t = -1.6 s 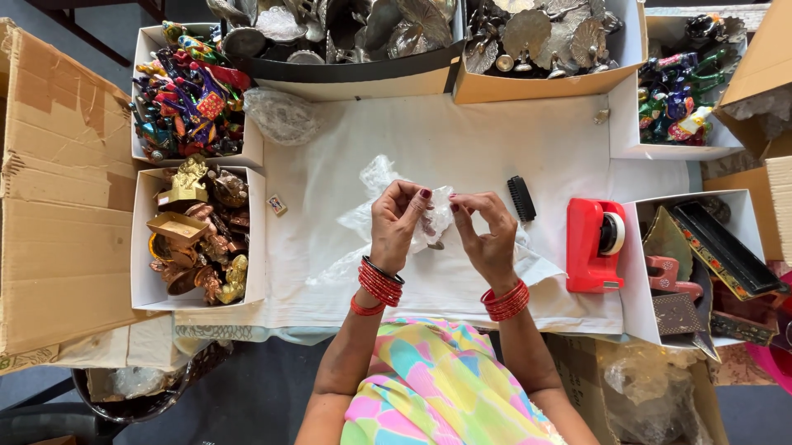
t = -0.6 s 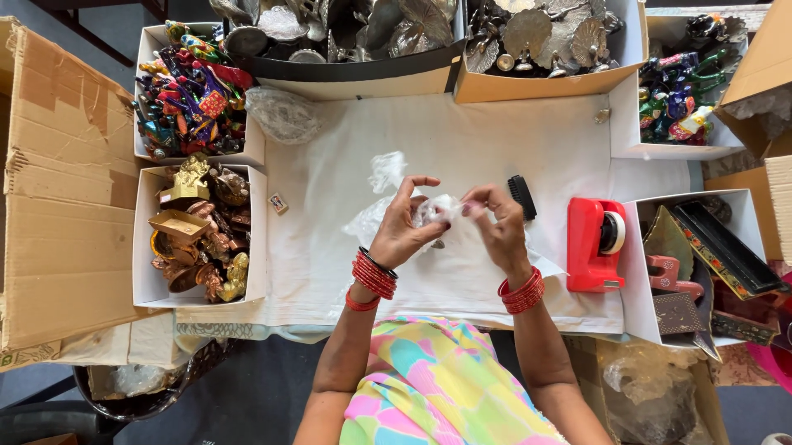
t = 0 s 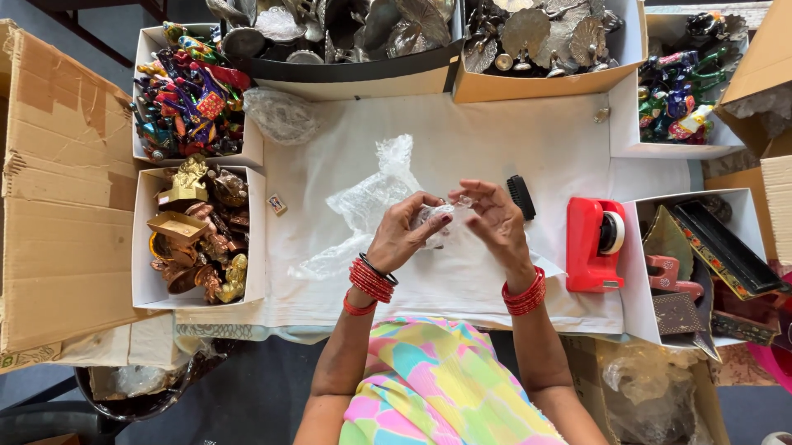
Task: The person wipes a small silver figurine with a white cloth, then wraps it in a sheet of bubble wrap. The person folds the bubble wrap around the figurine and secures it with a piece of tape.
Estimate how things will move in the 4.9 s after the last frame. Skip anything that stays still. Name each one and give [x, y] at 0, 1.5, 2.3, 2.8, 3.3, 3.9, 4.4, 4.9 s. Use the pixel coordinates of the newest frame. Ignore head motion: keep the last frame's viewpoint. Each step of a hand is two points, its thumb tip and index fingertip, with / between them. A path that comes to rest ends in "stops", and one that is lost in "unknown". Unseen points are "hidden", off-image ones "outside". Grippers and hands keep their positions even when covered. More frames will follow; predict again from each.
clear bubble wrap sheet: [375, 204] [415, 178] [424, 174] [358, 186] [344, 189] [341, 178] [408, 220] [441, 232]
left hand: [446, 216]/[443, 208] [442, 240]/[452, 240] [444, 225]/[432, 208] [407, 196]/[409, 184] [384, 183]/[382, 178] [370, 179]/[370, 175] [430, 247]/[422, 230] [454, 234]/[466, 230]
right hand: [474, 208]/[466, 184] [483, 166]/[483, 167] [506, 181]/[506, 179] [454, 211]/[453, 208] [442, 213]/[437, 217] [470, 212]/[471, 216] [485, 180]/[482, 183] [497, 157]/[499, 162]

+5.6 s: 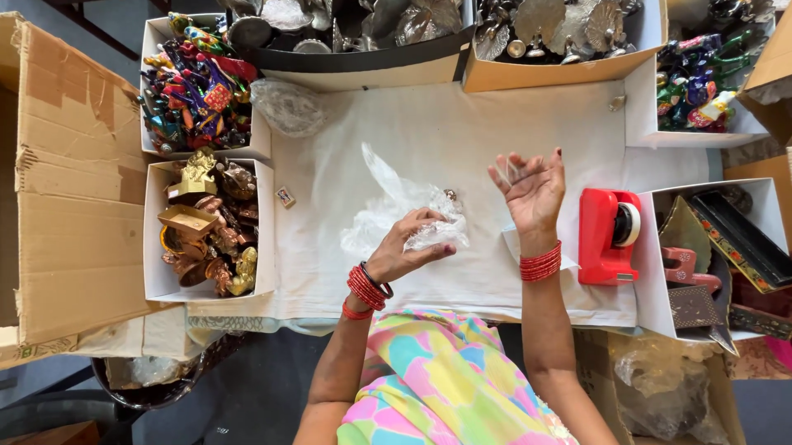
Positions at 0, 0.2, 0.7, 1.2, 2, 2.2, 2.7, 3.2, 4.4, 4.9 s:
clear bubble wrap sheet: [398, 213] [397, 212] [395, 215] [386, 201] [400, 193] [401, 222] [402, 230] [398, 210] [407, 211] [400, 211]
left hand: [452, 251]/[450, 227] [450, 246]/[452, 224] [434, 232]/[443, 230] [429, 248]/[419, 233] [408, 209]/[406, 209] [405, 205]/[407, 207] [401, 204]/[408, 212] [443, 242]/[419, 195] [444, 236]/[440, 230] [444, 231]/[433, 234]
right hand: [556, 152]/[535, 168] [536, 159]/[523, 169] [450, 243]/[452, 210] [451, 239]/[452, 222] [449, 234]/[453, 226] [458, 224]/[458, 217] [471, 218]/[458, 218] [471, 217]/[455, 208] [478, 226]/[473, 225] [481, 225]/[482, 222]

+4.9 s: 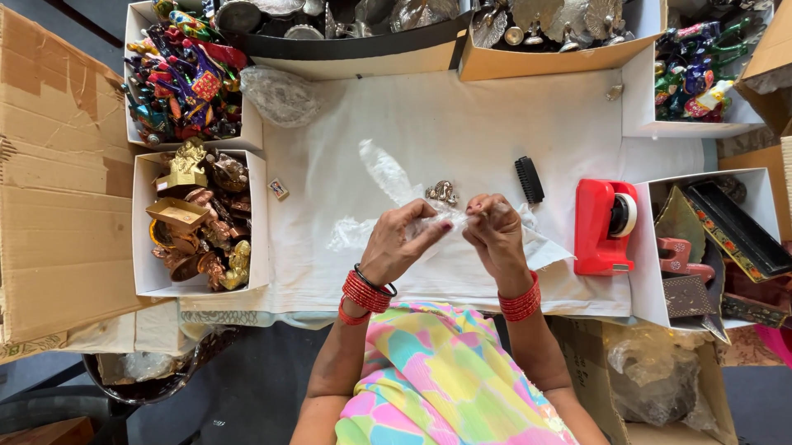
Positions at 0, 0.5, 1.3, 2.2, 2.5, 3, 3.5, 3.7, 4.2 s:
clear bubble wrap sheet: [398, 201] [396, 204] [345, 174] [383, 204] [388, 220] [365, 216] [383, 214] [365, 205] [379, 214]
left hand: [444, 221]/[432, 224] [412, 198]/[413, 208] [399, 188]/[398, 181] [397, 199]/[389, 193] [426, 229]/[443, 197] [415, 214]/[413, 185] [420, 229]/[425, 194] [433, 222]/[423, 210] [420, 201]/[411, 209]
right hand: [480, 215]/[481, 212] [487, 216]/[491, 219] [494, 202]/[475, 199] [452, 229]/[452, 219] [468, 242]/[452, 227] [416, 238]/[440, 213] [459, 213]/[453, 206] [460, 212]/[454, 208] [447, 219]/[463, 195]

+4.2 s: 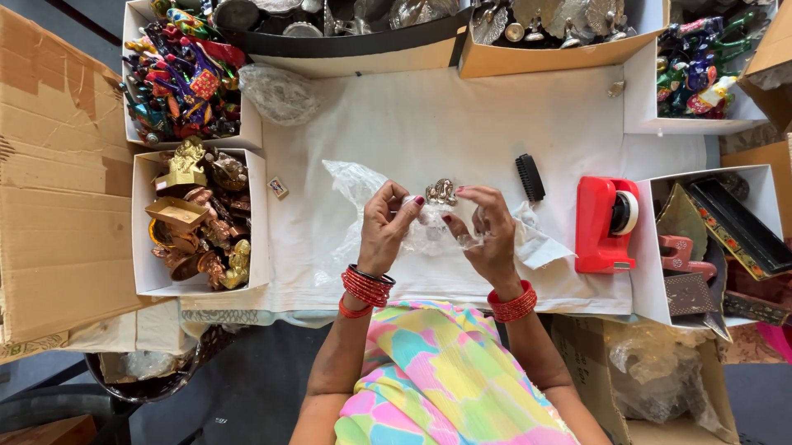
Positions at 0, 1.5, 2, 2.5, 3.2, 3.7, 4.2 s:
clear bubble wrap sheet: [377, 213] [352, 224] [346, 224] [356, 180] [344, 221] [327, 185] [363, 213]
crumpled clear tape scrap: [480, 226] [468, 227] [469, 225] [473, 227] [471, 219] [485, 212] [499, 204]
left hand: [419, 199]/[410, 207] [437, 208]/[432, 199] [421, 200]/[417, 200] [443, 213]/[423, 200] [416, 199]/[414, 203] [338, 182]/[348, 201] [381, 189]/[389, 205]
right hand: [446, 217]/[462, 192] [446, 214]/[450, 205] [459, 208]/[465, 211] [460, 211]/[459, 210] [455, 210]/[452, 212] [486, 199]/[486, 199] [500, 197]/[504, 173]

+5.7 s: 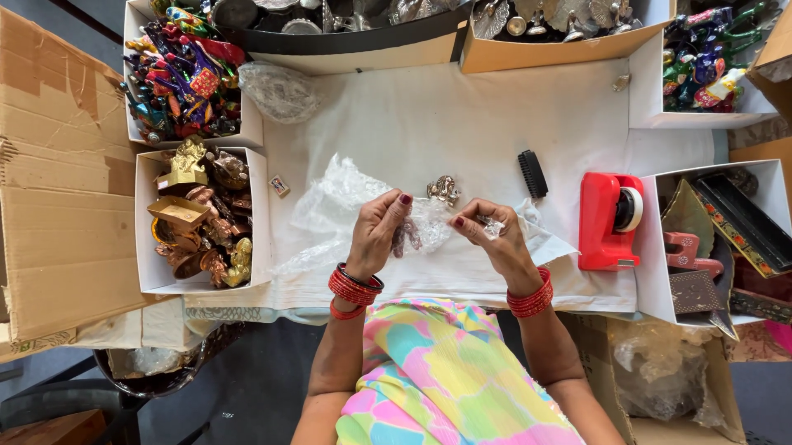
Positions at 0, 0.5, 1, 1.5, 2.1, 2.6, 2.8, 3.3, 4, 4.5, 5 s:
clear bubble wrap sheet: [346, 213] [346, 200] [324, 192] [371, 207] [384, 213] [409, 213] [403, 199] [400, 220] [405, 248] [412, 234] [398, 189]
crumpled clear tape scrap: [493, 226] [520, 223] [515, 210] [487, 228] hidden hidden hidden hidden [461, 225] [485, 222] [500, 218]
left hand: [405, 198]/[404, 221] [369, 194]/[378, 205] [407, 215]/[380, 202] [437, 220]/[435, 188] [453, 222]/[462, 205] [317, 229]/[302, 208] [363, 252]/[338, 194] [357, 183]/[356, 182] [419, 232]/[430, 233] [417, 221]/[419, 220] [408, 238]/[413, 215]
right hand: [457, 222]/[456, 226] [491, 205]/[481, 210] [538, 182]/[529, 208] [488, 214]/[485, 193] [463, 219]/[452, 216] [501, 211]/[495, 212] [500, 214]/[494, 215] [488, 226]/[480, 220] [448, 226]/[437, 226] [459, 211]/[466, 214] [482, 204]/[485, 210]

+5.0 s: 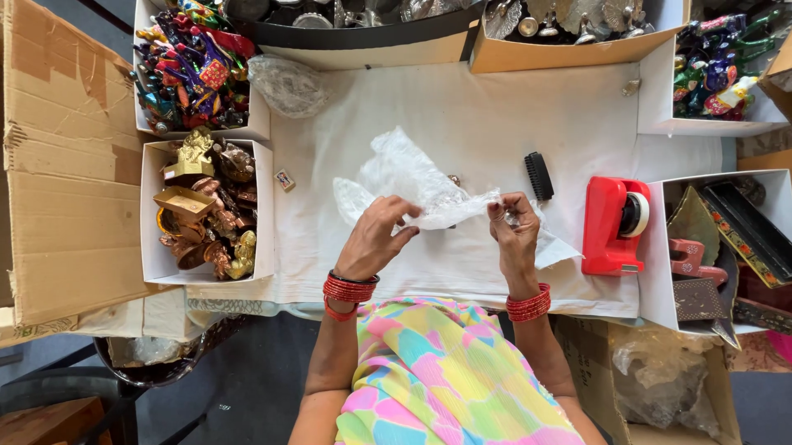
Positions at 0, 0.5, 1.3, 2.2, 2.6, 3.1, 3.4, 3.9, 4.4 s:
clear bubble wrap sheet: [408, 185] [340, 133] [360, 186] [314, 181] [326, 198] [321, 231] [308, 176] [320, 195] [330, 220]
crumpled clear tape scrap: [511, 218] [457, 265] [462, 235] [447, 256] [450, 233] [464, 235] [459, 233] [459, 225] [458, 225]
left hand: [418, 236]/[424, 213] [390, 204]/[401, 188] [423, 219]/[408, 182] [390, 193]/[393, 193] [424, 238]/[420, 227] [420, 224]/[408, 218] [431, 249]/[407, 218] [417, 212]/[400, 209] [429, 211]/[404, 191]
right hand: [493, 203]/[497, 209] [433, 261]/[432, 252] [439, 224]/[436, 224] [421, 249]/[417, 240] [426, 254]/[412, 215] [429, 240]/[428, 212] [429, 237]/[432, 226] [435, 229]/[441, 225] [438, 221]/[434, 219]

